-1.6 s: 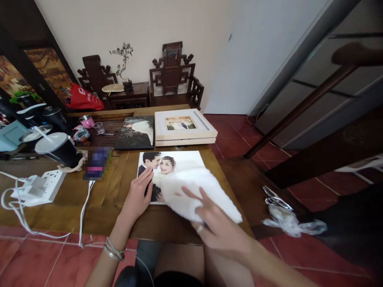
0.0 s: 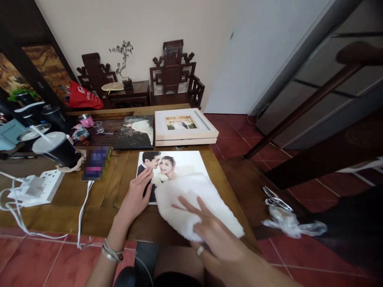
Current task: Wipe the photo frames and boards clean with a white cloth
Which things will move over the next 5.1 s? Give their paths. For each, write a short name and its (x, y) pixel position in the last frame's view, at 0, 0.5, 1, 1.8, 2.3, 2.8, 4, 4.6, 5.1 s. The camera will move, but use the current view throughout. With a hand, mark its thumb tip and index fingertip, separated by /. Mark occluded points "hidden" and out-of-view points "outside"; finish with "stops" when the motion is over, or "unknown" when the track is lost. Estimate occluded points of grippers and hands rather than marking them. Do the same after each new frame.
white cloth: (196, 204) (192, 161) (188, 165) (190, 175) (182, 197) (161, 157) (197, 158) (202, 184) (185, 178)
left hand: (151, 185)/(157, 173) (151, 185)/(156, 173) (151, 185)/(156, 173) (151, 184)/(156, 172) (149, 183)/(151, 166) (152, 186)/(158, 175) (153, 186)/(157, 173) stops
right hand: (197, 240)/(191, 246) (181, 176)/(177, 178) (180, 190)/(176, 193) (181, 198)/(176, 200) (184, 233)/(181, 239) (153, 167)/(150, 171) (185, 169)/(183, 174) (200, 219)/(197, 225) (175, 204)/(170, 204)

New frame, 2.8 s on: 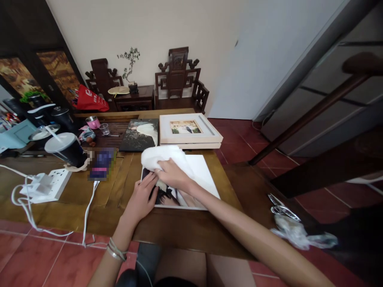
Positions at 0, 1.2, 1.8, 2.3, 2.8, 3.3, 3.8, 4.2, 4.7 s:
white cloth: (166, 159) (202, 162) (206, 187) (190, 181) (205, 169) (176, 191) (280, 201) (236, 219) (259, 184)
white wedding photo board with yellow stand: (179, 182) (181, 181) (179, 180) (179, 180) (181, 181) (179, 181) (204, 169) (196, 183) (180, 187)
left hand: (157, 188)/(163, 177) (157, 187)/(162, 175) (157, 188)/(162, 176) (156, 187)/(161, 173) (157, 187)/(161, 174) (124, 174)/(126, 158) (144, 182)/(136, 165) (160, 189)/(158, 185) (148, 177)/(150, 179)
right hand: (158, 169)/(155, 173) (190, 173)/(188, 177) (205, 222)/(201, 229) (179, 207)/(174, 206) (191, 182)/(190, 186) (169, 222)/(166, 222) (233, 182)/(249, 172) (239, 185)/(240, 178) (252, 210)/(248, 196)

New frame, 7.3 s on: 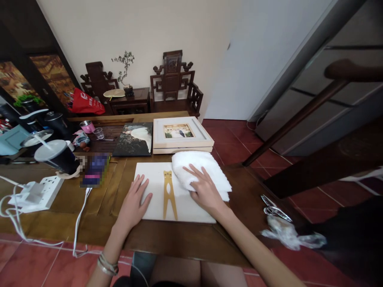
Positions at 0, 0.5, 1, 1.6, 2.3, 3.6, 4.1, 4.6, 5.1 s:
white cloth: (200, 171) (201, 173) (201, 170) (196, 168) (202, 178) (179, 166) (171, 163) (186, 167) (175, 193)
left hand: (150, 194)/(150, 181) (148, 193)/(150, 181) (148, 192)/(151, 180) (148, 192)/(151, 180) (148, 192)/(151, 179) (145, 190)/(148, 177) stops
right hand: (197, 190)/(191, 195) (198, 193)/(192, 198) (204, 189)/(196, 194) (190, 185)/(182, 186) (199, 201)/(188, 202) (170, 172)/(164, 172) (161, 172)/(157, 173) (175, 176)/(169, 176) (153, 212)/(153, 212)

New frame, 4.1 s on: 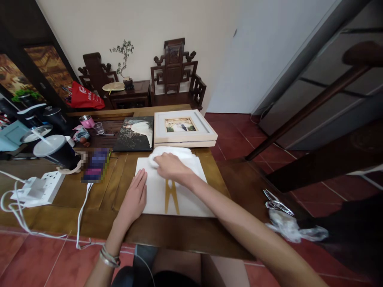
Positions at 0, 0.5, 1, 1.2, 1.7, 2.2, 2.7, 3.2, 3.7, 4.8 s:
white cloth: (172, 157) (188, 162) (177, 188) (178, 206) (178, 192) (172, 171) (195, 192) (222, 224) (198, 162) (160, 159)
right hand: (162, 167)/(158, 167) (177, 171)/(170, 170) (154, 207)/(154, 207) (155, 226)/(157, 226) (154, 210)/(156, 209) (154, 187)/(152, 187) (191, 216)/(182, 216) (216, 254)/(211, 268) (199, 183)/(189, 185) (148, 172)/(144, 173)

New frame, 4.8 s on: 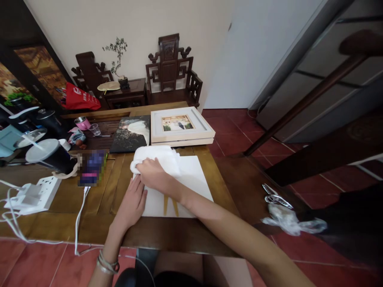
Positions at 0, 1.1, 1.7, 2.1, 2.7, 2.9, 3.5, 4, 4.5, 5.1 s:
white cloth: (157, 159) (206, 170) (197, 158) (220, 214) (202, 171) (220, 214) (189, 166) (191, 187) (196, 222) (202, 210)
right hand: (145, 173)/(141, 174) (207, 194)/(197, 197) (196, 177)/(188, 181) (228, 245)/(211, 250) (200, 191)/(190, 193) (224, 251)/(209, 254) (182, 183)/(173, 181) (185, 211)/(174, 210) (189, 255)/(182, 258) (190, 236)/(181, 235)

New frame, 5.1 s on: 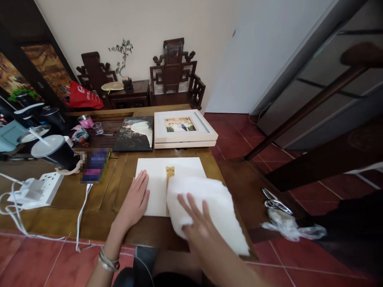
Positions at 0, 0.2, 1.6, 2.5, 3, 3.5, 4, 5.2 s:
white cloth: (205, 210) (197, 214) (182, 207) (178, 180) (176, 161) (219, 210) (202, 166) (227, 229)
right hand: (191, 236)/(183, 235) (186, 242)/(177, 241) (166, 238)/(164, 233) (169, 197)/(162, 194) (167, 170)/(161, 171) (220, 238)/(207, 242) (201, 184)/(190, 187) (233, 276)/(220, 281)

